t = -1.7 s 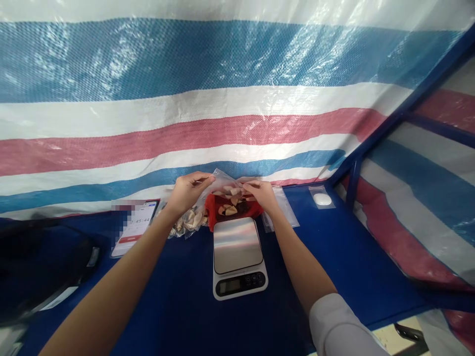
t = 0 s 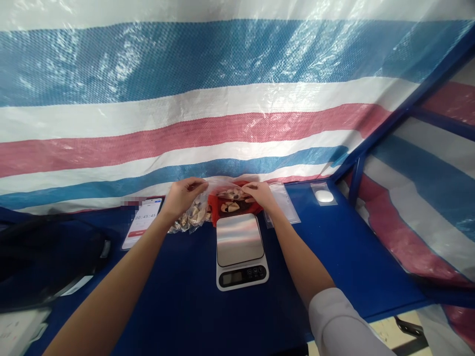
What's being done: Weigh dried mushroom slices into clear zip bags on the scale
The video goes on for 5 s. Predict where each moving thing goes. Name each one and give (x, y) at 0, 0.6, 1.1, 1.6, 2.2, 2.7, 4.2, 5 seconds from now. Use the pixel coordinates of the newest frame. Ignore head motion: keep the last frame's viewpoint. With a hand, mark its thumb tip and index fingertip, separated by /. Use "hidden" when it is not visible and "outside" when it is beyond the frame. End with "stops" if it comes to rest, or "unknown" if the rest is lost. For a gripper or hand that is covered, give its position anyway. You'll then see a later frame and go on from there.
clear zip bag: (224, 188) (221, 187) (219, 186) (216, 189) (222, 197) (231, 225) (273, 217) (283, 200)
left hand: (209, 185)/(207, 187) (208, 177)/(207, 181) (208, 182)/(205, 183) (203, 185)/(203, 188) (206, 198)/(208, 199) (210, 217)/(212, 216) (264, 210)/(263, 210) (286, 222)/(288, 217)
right hand: (242, 188)/(240, 191) (235, 189)/(235, 192) (236, 188)/(235, 190) (235, 193)/(233, 193) (249, 197)/(247, 195) (252, 216)/(253, 211) (284, 202)/(281, 195) (287, 182)/(288, 181)

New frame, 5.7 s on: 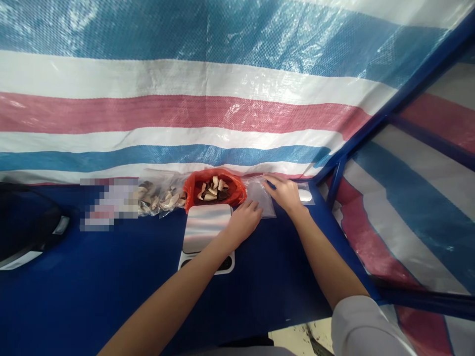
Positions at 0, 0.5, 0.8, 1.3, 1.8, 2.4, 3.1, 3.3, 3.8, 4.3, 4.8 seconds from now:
left hand: (261, 216)/(260, 214) (262, 219)/(260, 214) (260, 221)/(259, 211) (261, 221)/(258, 211) (232, 222)/(233, 212) (178, 237)/(181, 221) (179, 239)/(182, 221) (179, 238)/(181, 221) (165, 221)/(171, 206) (177, 206)/(183, 194) (172, 200)/(177, 193)
right hand: (265, 182)/(261, 177) (254, 192)/(249, 190) (253, 197)/(247, 193) (254, 194)/(247, 189) (257, 215)/(250, 209) (242, 232)/(239, 219) (243, 233)/(239, 219) (243, 233)/(239, 220) (243, 225)/(237, 215) stops

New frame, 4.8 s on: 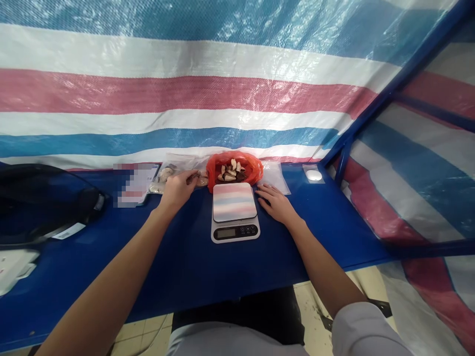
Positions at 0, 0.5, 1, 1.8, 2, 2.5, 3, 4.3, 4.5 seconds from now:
clear zip bag: (197, 173) (195, 172) (204, 172) (220, 192) stops
left hand: (196, 178)/(199, 172) (188, 167)/(190, 163) (197, 170)/(194, 165) (208, 188)/(205, 185) (208, 189)/(206, 184) (226, 182)/(226, 189) (227, 171)/(224, 179) (230, 176)/(227, 182) (229, 177)/(225, 182)
right hand: (260, 199)/(254, 192) (260, 198)/(253, 192) (252, 190)/(243, 181) (238, 184)/(238, 179) (237, 185)/(239, 181) (231, 184)/(230, 180) (228, 178)/(225, 175) (228, 180)/(228, 182) (228, 179)/(227, 180)

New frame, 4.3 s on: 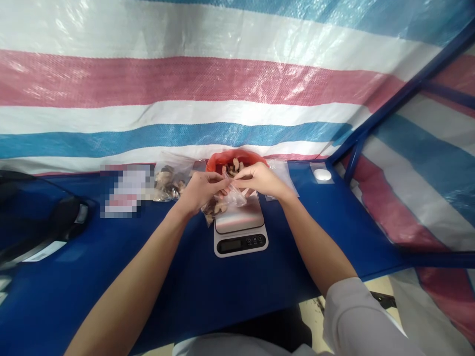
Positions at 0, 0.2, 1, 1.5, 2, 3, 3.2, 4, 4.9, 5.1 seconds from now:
clear zip bag: (225, 200) (225, 199) (222, 199) (224, 197) (229, 188) (229, 190) (229, 188) (222, 168) (231, 153) (234, 153)
left hand: (234, 182)/(230, 188) (233, 182)/(228, 188) (229, 178)/(220, 188) (220, 183)/(221, 176) (237, 201)/(227, 163) (237, 195)/(229, 168) (237, 194)/(228, 169) (221, 177)/(211, 168) (233, 154)/(224, 139) (234, 153)/(226, 142)
right hand: (232, 185)/(231, 188) (232, 184)/(231, 185) (233, 184)/(230, 185) (239, 181)/(237, 184) (239, 177)/(238, 178) unknown

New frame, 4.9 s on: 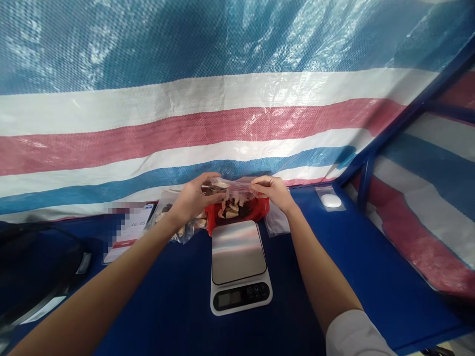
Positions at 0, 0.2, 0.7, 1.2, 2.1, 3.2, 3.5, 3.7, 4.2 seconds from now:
clear zip bag: (229, 191) (233, 190) (233, 188) (234, 188) (238, 183) (237, 183) (235, 180) (234, 184) (230, 180)
left hand: (230, 195)/(222, 177) (231, 194)/(224, 179) (227, 175)/(225, 180) (225, 182)/(223, 182) (229, 172)/(228, 172) (227, 172)/(226, 176) (224, 170)/(224, 174) (227, 172)/(225, 176) (220, 168)/(217, 173)
right hand: (251, 186)/(251, 185) (250, 188)/(249, 188) (245, 191)/(244, 191) (249, 188)/(249, 189) (250, 187)/(249, 188) (250, 189)/(249, 189) (249, 190)/(248, 191) (246, 192)/(246, 193) (248, 191)/(246, 194)

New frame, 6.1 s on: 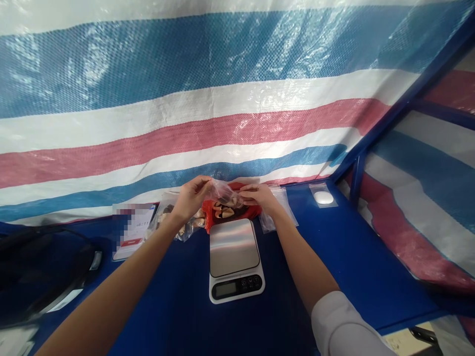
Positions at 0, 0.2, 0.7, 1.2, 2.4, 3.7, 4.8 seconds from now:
clear zip bag: (224, 192) (226, 193) (224, 194) (226, 194) (219, 187) (224, 221) (225, 226)
left hand: (216, 181)/(214, 185) (217, 191)/(214, 192) (218, 189)/(215, 196) (218, 190)/(218, 194) (204, 181)/(204, 186) (207, 222)/(210, 219) (205, 226)/(207, 227)
right hand: (239, 193)/(240, 191) (242, 192)/(243, 189) (236, 193)/(237, 191) (235, 194)/(237, 197) (235, 197)/(233, 193) (241, 216)/(244, 207) (245, 221)/(247, 213)

